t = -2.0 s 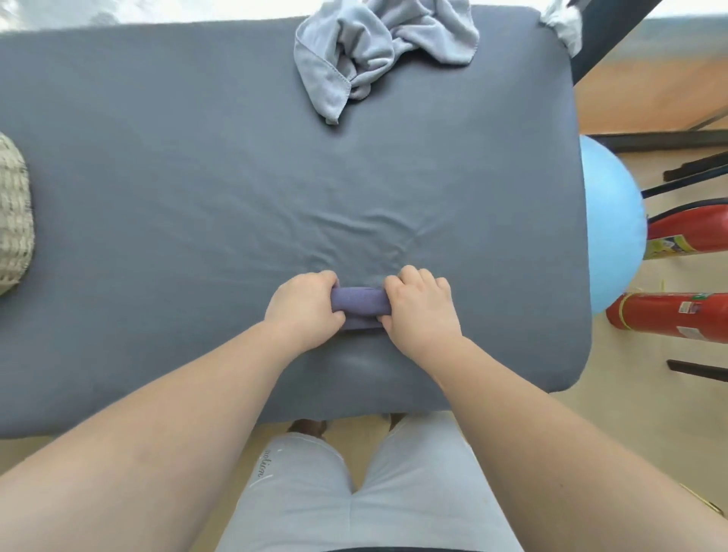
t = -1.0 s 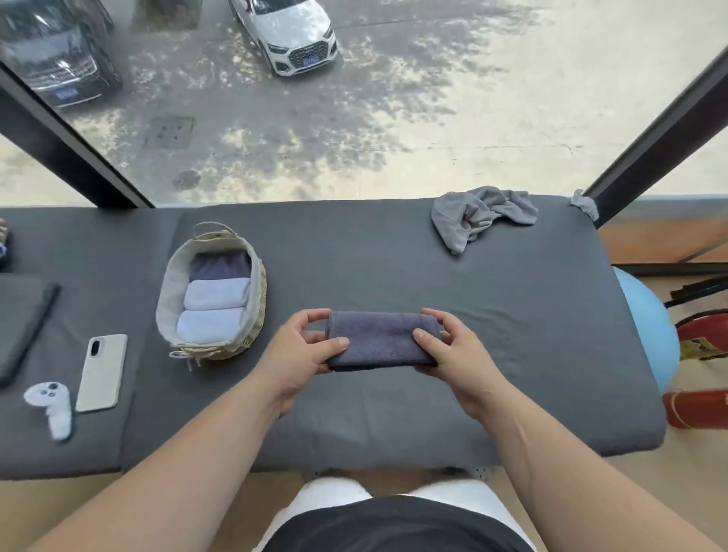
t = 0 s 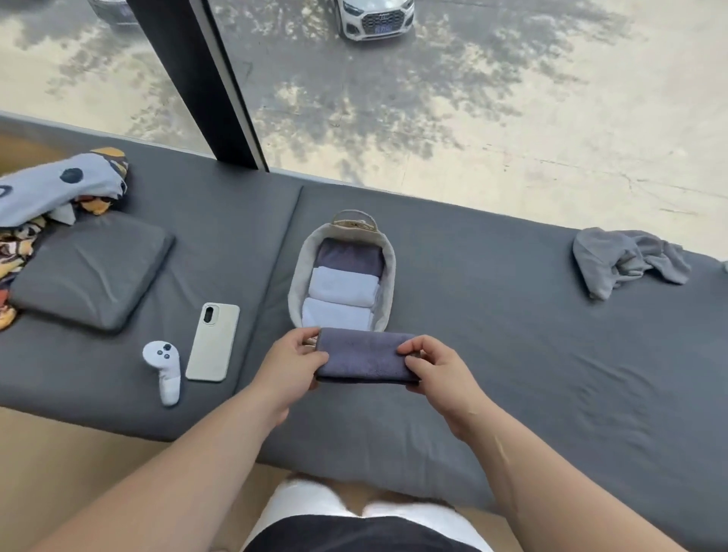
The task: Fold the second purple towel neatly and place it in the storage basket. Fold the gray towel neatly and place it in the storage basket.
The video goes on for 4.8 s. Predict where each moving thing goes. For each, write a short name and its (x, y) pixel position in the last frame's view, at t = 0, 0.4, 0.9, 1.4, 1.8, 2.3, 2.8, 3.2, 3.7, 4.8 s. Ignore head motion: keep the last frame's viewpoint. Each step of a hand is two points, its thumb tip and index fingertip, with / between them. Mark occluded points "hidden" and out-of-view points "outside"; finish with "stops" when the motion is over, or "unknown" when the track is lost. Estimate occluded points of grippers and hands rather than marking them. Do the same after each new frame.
purple towel: (366, 355) (335, 308) (338, 311) stops
left hand: (323, 355)/(326, 330) (298, 308)/(305, 281) (299, 325)/(303, 314) (321, 328)/(321, 318) (318, 329)/(321, 322) (323, 333)/(321, 322) (331, 325)/(325, 327) (432, 347)/(417, 321) (632, 367)/(604, 334) (633, 320)/(613, 290)
right hand: (411, 360)/(399, 355) (370, 319)/(360, 312) (368, 324)/(361, 321) (369, 334)/(351, 315) (367, 341)/(351, 324) (361, 347)/(349, 324) (389, 358)/(371, 323) (497, 375)/(489, 339) (667, 383)/(653, 350) (621, 350)/(619, 318)

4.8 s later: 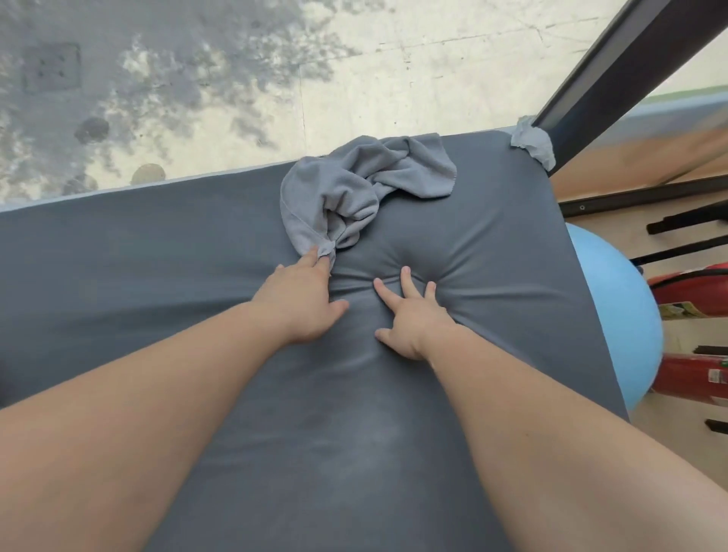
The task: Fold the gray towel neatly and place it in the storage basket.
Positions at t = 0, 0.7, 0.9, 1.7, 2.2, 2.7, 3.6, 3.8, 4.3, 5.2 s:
gray towel: (358, 188) (280, 375) (183, 545) outside outside outside (353, 509) (349, 456) (342, 416) (348, 407)
left hand: (348, 299)/(326, 254) outside outside unknown
right hand: (378, 331)/(376, 279) outside outside unknown

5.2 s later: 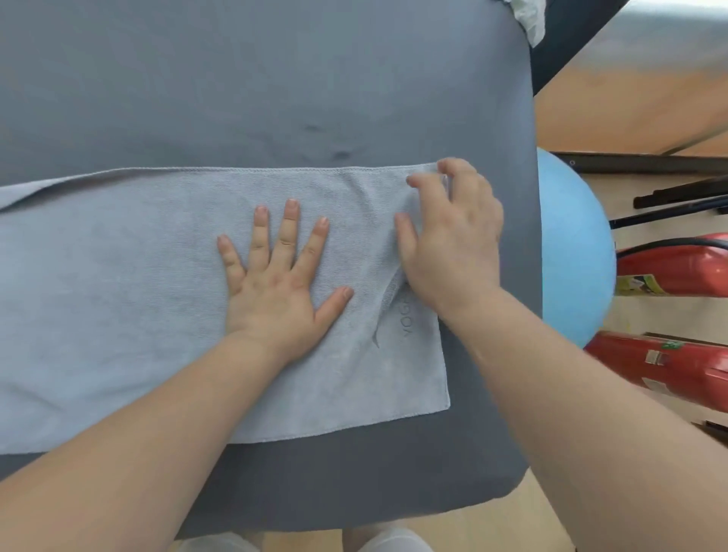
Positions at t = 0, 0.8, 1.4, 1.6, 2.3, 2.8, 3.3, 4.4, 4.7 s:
gray towel: (210, 302) (207, 308) (205, 313) (187, 310) (104, 303) (67, 325) (128, 340) (303, 324) (324, 312)
left hand: (348, 283)/(317, 215) (343, 290)/(311, 222) (63, 306)/outside (15, 351)/outside outside outside (69, 433)/(57, 403) (353, 446)/(376, 428) (402, 418)/(418, 411)
right hand: (406, 217)/(416, 186) (465, 351)/(459, 348) (75, 317)/(97, 264) (3, 313)/(27, 267) outside outside (74, 231)/(63, 176) (403, 227)/(384, 157) (443, 262)/(418, 222)

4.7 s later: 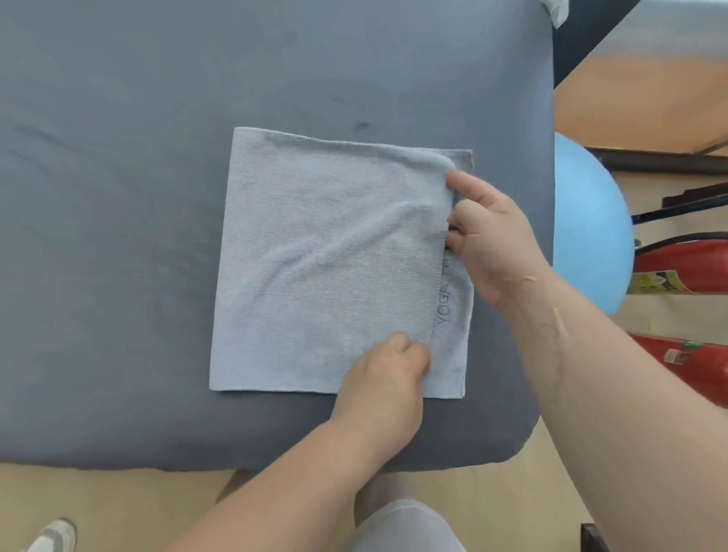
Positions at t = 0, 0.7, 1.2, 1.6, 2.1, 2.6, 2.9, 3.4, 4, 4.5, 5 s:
gray towel: (339, 267) (358, 268) (364, 267) (369, 265) (368, 266) (370, 261) (369, 264) (366, 225) (371, 278) (367, 290) (365, 286)
left hand: (406, 372)/(422, 367) (443, 378)/(463, 369) (458, 381)/(470, 379) (469, 377)/(470, 376) (356, 263)/(328, 200) (332, 179)/(294, 126) (291, 149)/(293, 131) (258, 102)/(272, 99) (247, 323)/(266, 325) (269, 342)/(265, 346) (336, 288)/(312, 229)
right hand: (453, 223)/(431, 186) (492, 220)/(470, 178) (477, 226)/(458, 197) (458, 235)/(487, 186) (375, 256)/(402, 199) (401, 180)/(421, 131) (435, 150)/(437, 140) (460, 126)/(450, 114) (476, 324)/(465, 324) (445, 348)/(454, 344) (350, 287)/(373, 231)

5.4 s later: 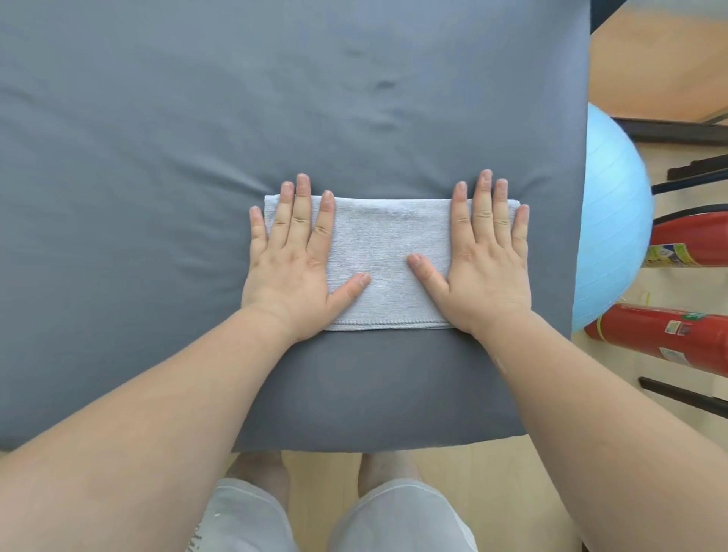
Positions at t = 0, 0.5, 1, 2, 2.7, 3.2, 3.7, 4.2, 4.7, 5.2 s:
gray towel: (390, 263) (393, 265) (392, 264) (446, 263) (441, 261) (436, 258) (409, 273) (393, 280) (403, 255) (395, 274)
left hand: (367, 269)/(321, 191) (302, 269)/(248, 222) (304, 251)/(271, 229) (446, 217)/(448, 190) (452, 263)/(428, 190) (470, 281)/(445, 195) (405, 298)/(345, 205) (385, 280)/(378, 206) (345, 240)/(365, 217) (388, 339)/(369, 261)
right hand: (412, 251)/(464, 186) (362, 276)/(406, 211) (345, 262)/(399, 201) (517, 250)/(489, 231) (482, 257)/(498, 246) (462, 256)/(467, 206) (437, 295)/(466, 249) (411, 285)/(421, 191) (418, 294)/(434, 226) (397, 344)/(422, 277)

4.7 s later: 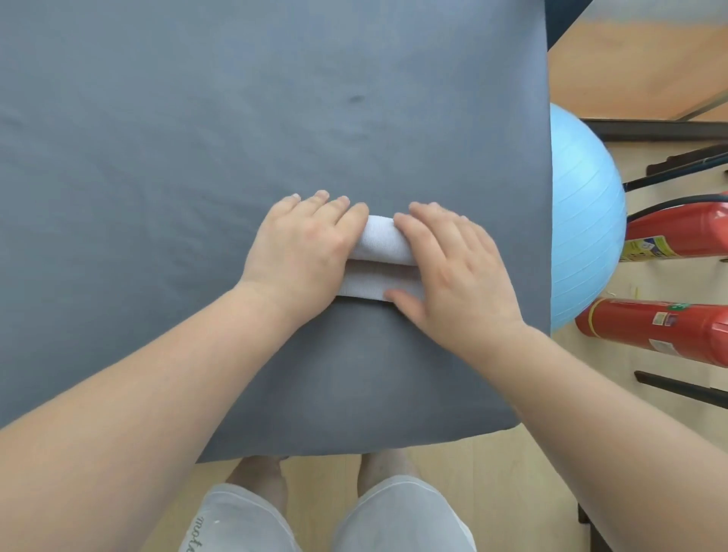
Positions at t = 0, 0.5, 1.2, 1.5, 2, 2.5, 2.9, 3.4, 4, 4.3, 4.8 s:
gray towel: (379, 256) (374, 275) (372, 275) (369, 273) (371, 279) (354, 379) hidden hidden hidden outside outside
left hand: (323, 244)/(341, 222) (370, 338)/(348, 263) (383, 319)/(366, 250) (381, 315)/(366, 251) (365, 286)/(360, 218) (310, 426)/(288, 343) unknown
right hand: (397, 293)/(408, 227) (378, 342)/(400, 277) (383, 335)/(396, 272) (377, 263)/(402, 204) (378, 288)/(397, 231) (408, 406)/(414, 281) unknown

